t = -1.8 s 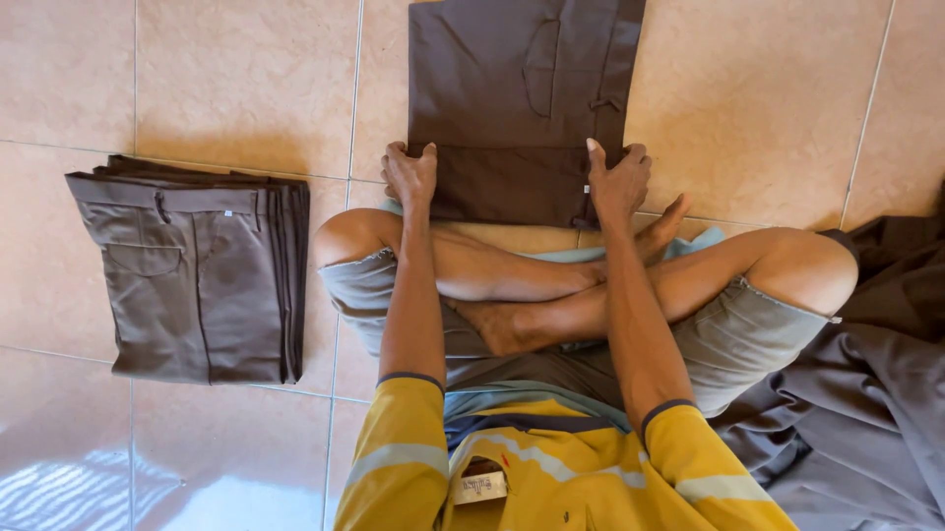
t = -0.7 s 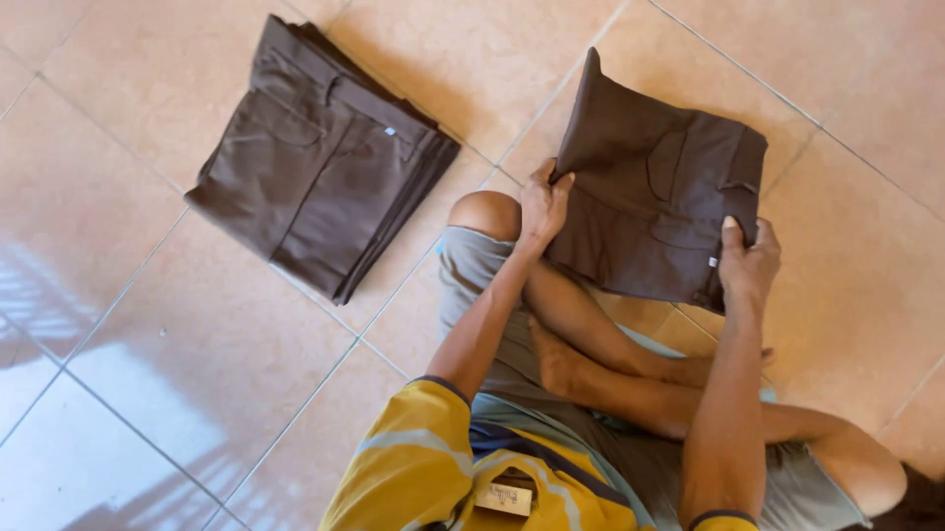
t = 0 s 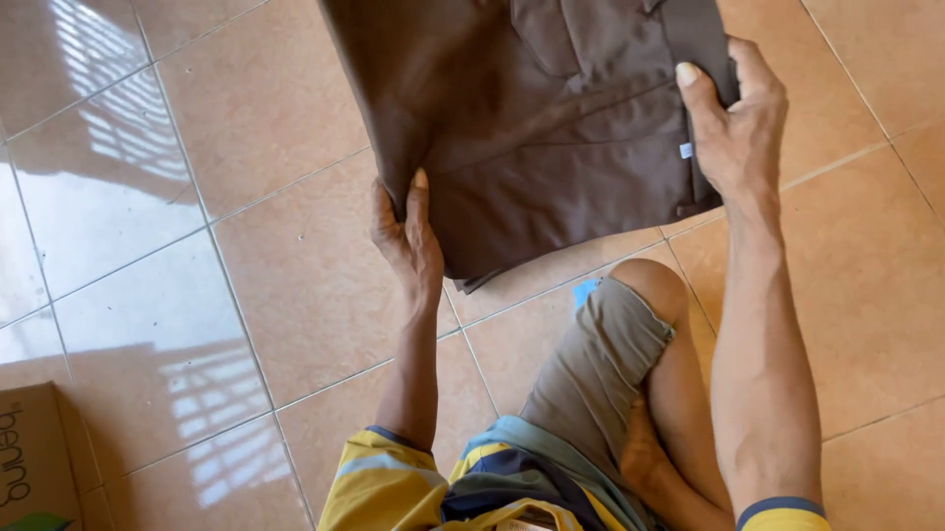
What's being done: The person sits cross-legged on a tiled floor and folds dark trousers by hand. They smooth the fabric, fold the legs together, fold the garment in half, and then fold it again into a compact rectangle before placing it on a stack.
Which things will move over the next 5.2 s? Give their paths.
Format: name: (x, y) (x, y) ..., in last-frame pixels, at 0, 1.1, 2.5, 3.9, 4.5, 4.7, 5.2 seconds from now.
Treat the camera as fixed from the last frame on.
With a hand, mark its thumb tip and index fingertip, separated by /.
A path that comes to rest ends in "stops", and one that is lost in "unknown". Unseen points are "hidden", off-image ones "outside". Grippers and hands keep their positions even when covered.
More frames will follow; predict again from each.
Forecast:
dark brown trousers: (539, 111) (517, 137) stops
dark brown trousers: hidden hidden outside outside outside outside (911, 392)
left hand: (415, 177)/(417, 182) (463, 218)/(409, 218) outside outside outside outside (808, 345)/(752, 303)
right hand: (690, 69)/(699, 50) (640, 172)/(679, 146) outside outside outside outside (877, 520)/outside

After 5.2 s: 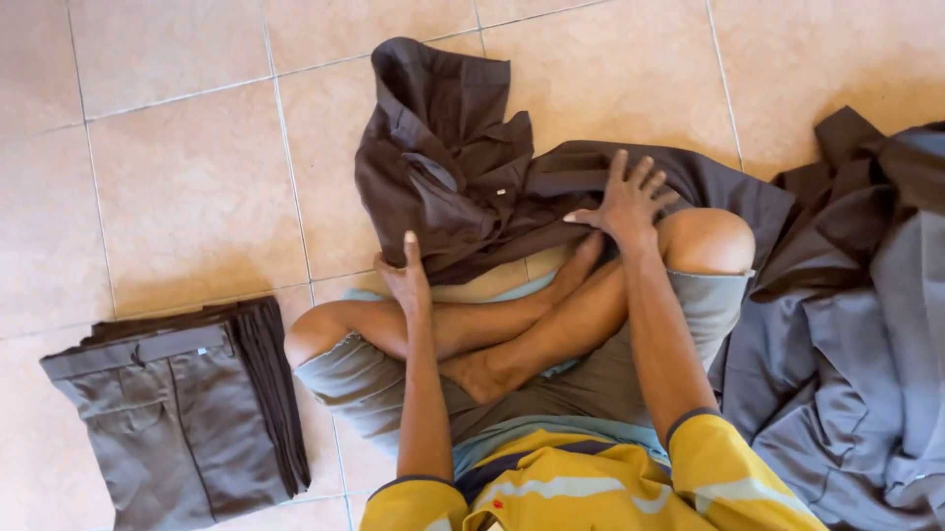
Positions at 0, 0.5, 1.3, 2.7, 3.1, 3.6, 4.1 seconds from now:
dark brown trousers: (465, 170) (448, 168) (373, 159) (486, 195) stops
left hand: (411, 234)/(382, 250) (405, 231)/(379, 228) (411, 209)/(416, 190) (452, 254)/(444, 244) (471, 249)/(451, 213) (470, 237)/(439, 210) (420, 208)/(430, 220)
right hand: (570, 221)/(624, 154) (565, 217)/(549, 184) (502, 244)/(514, 188) (505, 229)/(522, 203) (504, 239)/(516, 208) (515, 253)/(516, 218) (485, 247)/(497, 204)

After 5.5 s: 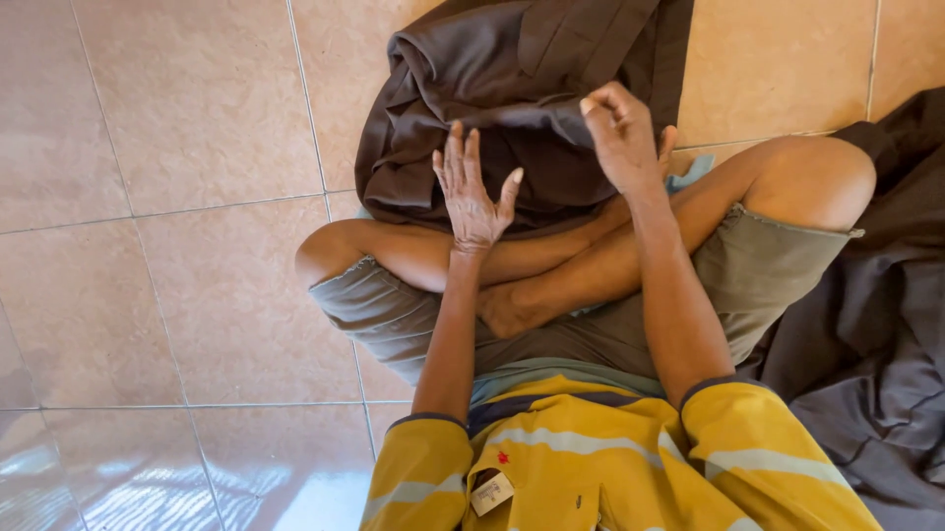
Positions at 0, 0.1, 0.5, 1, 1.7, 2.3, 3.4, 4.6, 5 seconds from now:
dark brown trousers: (520, 111) (519, 108) (521, 102) (514, 105) (518, 112) (514, 102) (446, 95) (564, 39) (569, 52)
left hand: (523, 171)/(475, 131) (536, 186)/(503, 151) (518, 180)/(475, 141) (534, 182)/(504, 153) (463, 146)/(460, 145) (399, 136)/(406, 138) (334, 105)/(329, 110) (307, 160)/(291, 170) (303, 158)/(285, 173)
right hand: (585, 109)/(579, 112) (608, 93)/(601, 99) (554, 167)/(547, 151) (537, 178)/(520, 163) (555, 126)/(554, 110) (604, 165)/(616, 145) (496, 218)/(506, 147) (674, 104)/(695, 84) (624, 87)/(616, 76)

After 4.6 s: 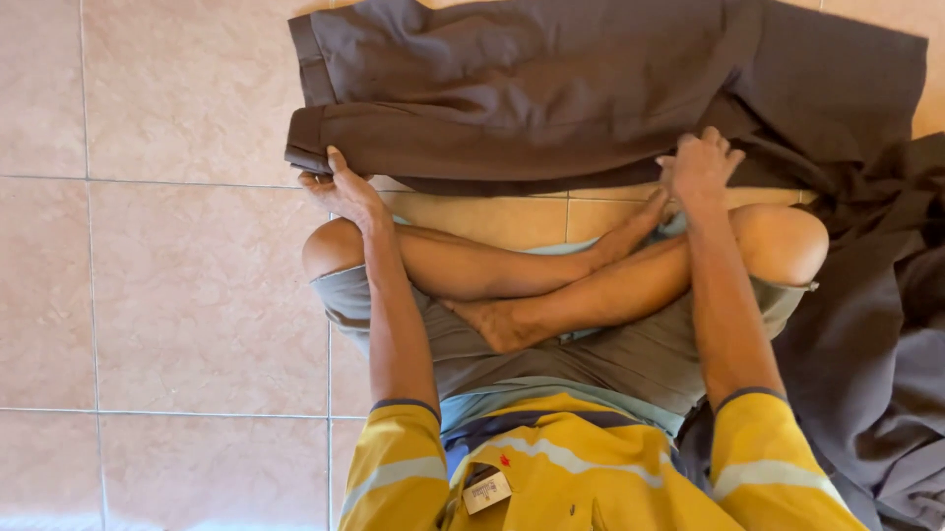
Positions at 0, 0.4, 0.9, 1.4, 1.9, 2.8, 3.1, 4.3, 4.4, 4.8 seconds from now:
dark brown trousers: (591, 91) (595, 103) (595, 105) (605, 95) (606, 88) (662, 81) (620, 78) (529, 99) (525, 96) (515, 105)
left hand: (329, 151)/(306, 159) (330, 147)/(301, 160) (320, 147)/(300, 163) (326, 151)/(315, 163) (324, 153)/(310, 161) (587, 123)/(591, 114) (487, 79)/(492, 66) (363, 159)/(369, 140) (354, 156)/(360, 137) (355, 160)/(364, 143)
right hand: (663, 165)/(681, 152) (629, 142)/(625, 132) (604, 165)/(602, 153) (642, 153)/(618, 125) (666, 119)/(666, 118) (643, 119)/(633, 117) (652, 127)/(653, 115) (684, 125)/(677, 113) (654, 139)/(655, 131) (643, 179)/(629, 172)

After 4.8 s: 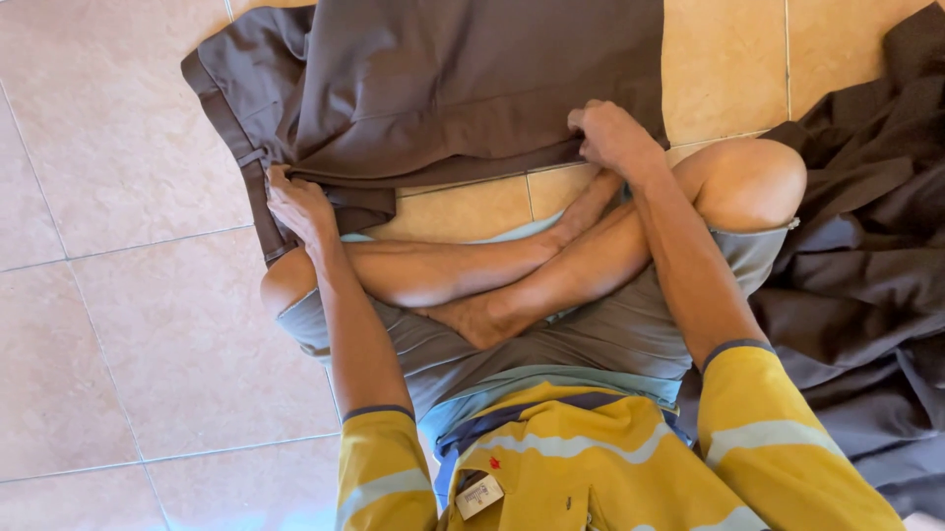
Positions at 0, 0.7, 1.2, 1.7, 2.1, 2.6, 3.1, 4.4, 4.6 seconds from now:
dark brown trousers: (436, 96) (393, 58) (421, 77) (405, 71) (400, 78) (405, 75) (412, 86) (382, 52) (401, 41)
left hand: (289, 192)/(293, 172) (211, 147)/(188, 101) (321, 176)/(308, 173) (393, 172)/(382, 145) (360, 148)/(363, 147) (376, 160)/(378, 154) (410, 164)/(403, 153) (246, 71)/(255, 61) (285, 126)/(286, 112)
right hand: (593, 141)/(577, 136) outside (592, 92)/(591, 68) (614, 81)/(638, 67) (639, 51)/(639, 47) (633, 17)/(650, 28) (648, 25)/(661, 36) outside unknown

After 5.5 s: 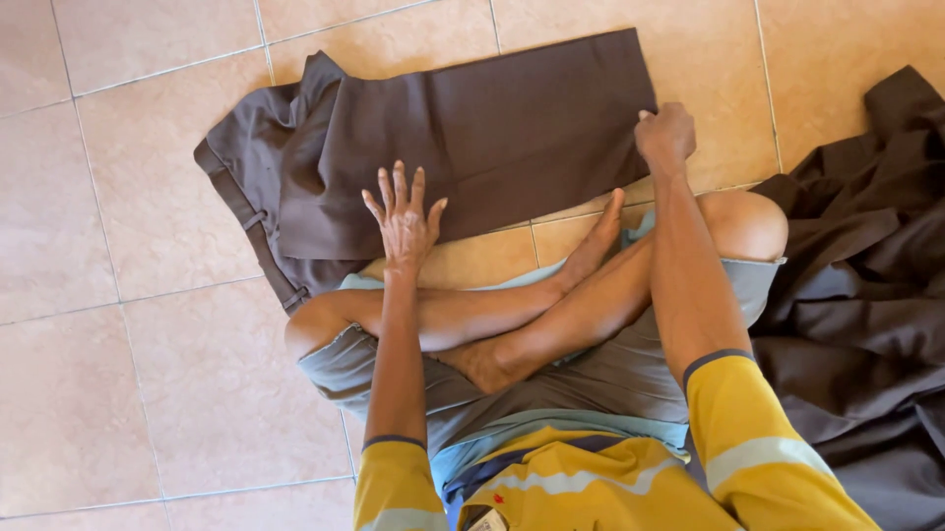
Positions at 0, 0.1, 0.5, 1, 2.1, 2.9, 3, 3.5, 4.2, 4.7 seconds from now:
dark brown trousers: (428, 155) (429, 154) (403, 154) (381, 160) (406, 150) (432, 141) (444, 139) (442, 139) (424, 141) (422, 144)
left hand: (442, 202)/(415, 172) (433, 190)/(393, 163) (423, 191)/(368, 164) (442, 195)/(408, 170) (456, 207)/(425, 175) (475, 211)/(460, 177) (472, 207)/(453, 177) (477, 223)/(458, 185) (476, 225)/(459, 187) (458, 204)/(440, 186)
right hand: (643, 117)/(655, 121) (657, 119)/(665, 128) (638, 123)/(657, 131) (577, 117)/(574, 112) (614, 117)/(615, 113) (655, 104)/(688, 84) (598, 113)/(634, 99) (565, 128)/(573, 117) (494, 157)/(483, 120) (615, 98)/(639, 102)

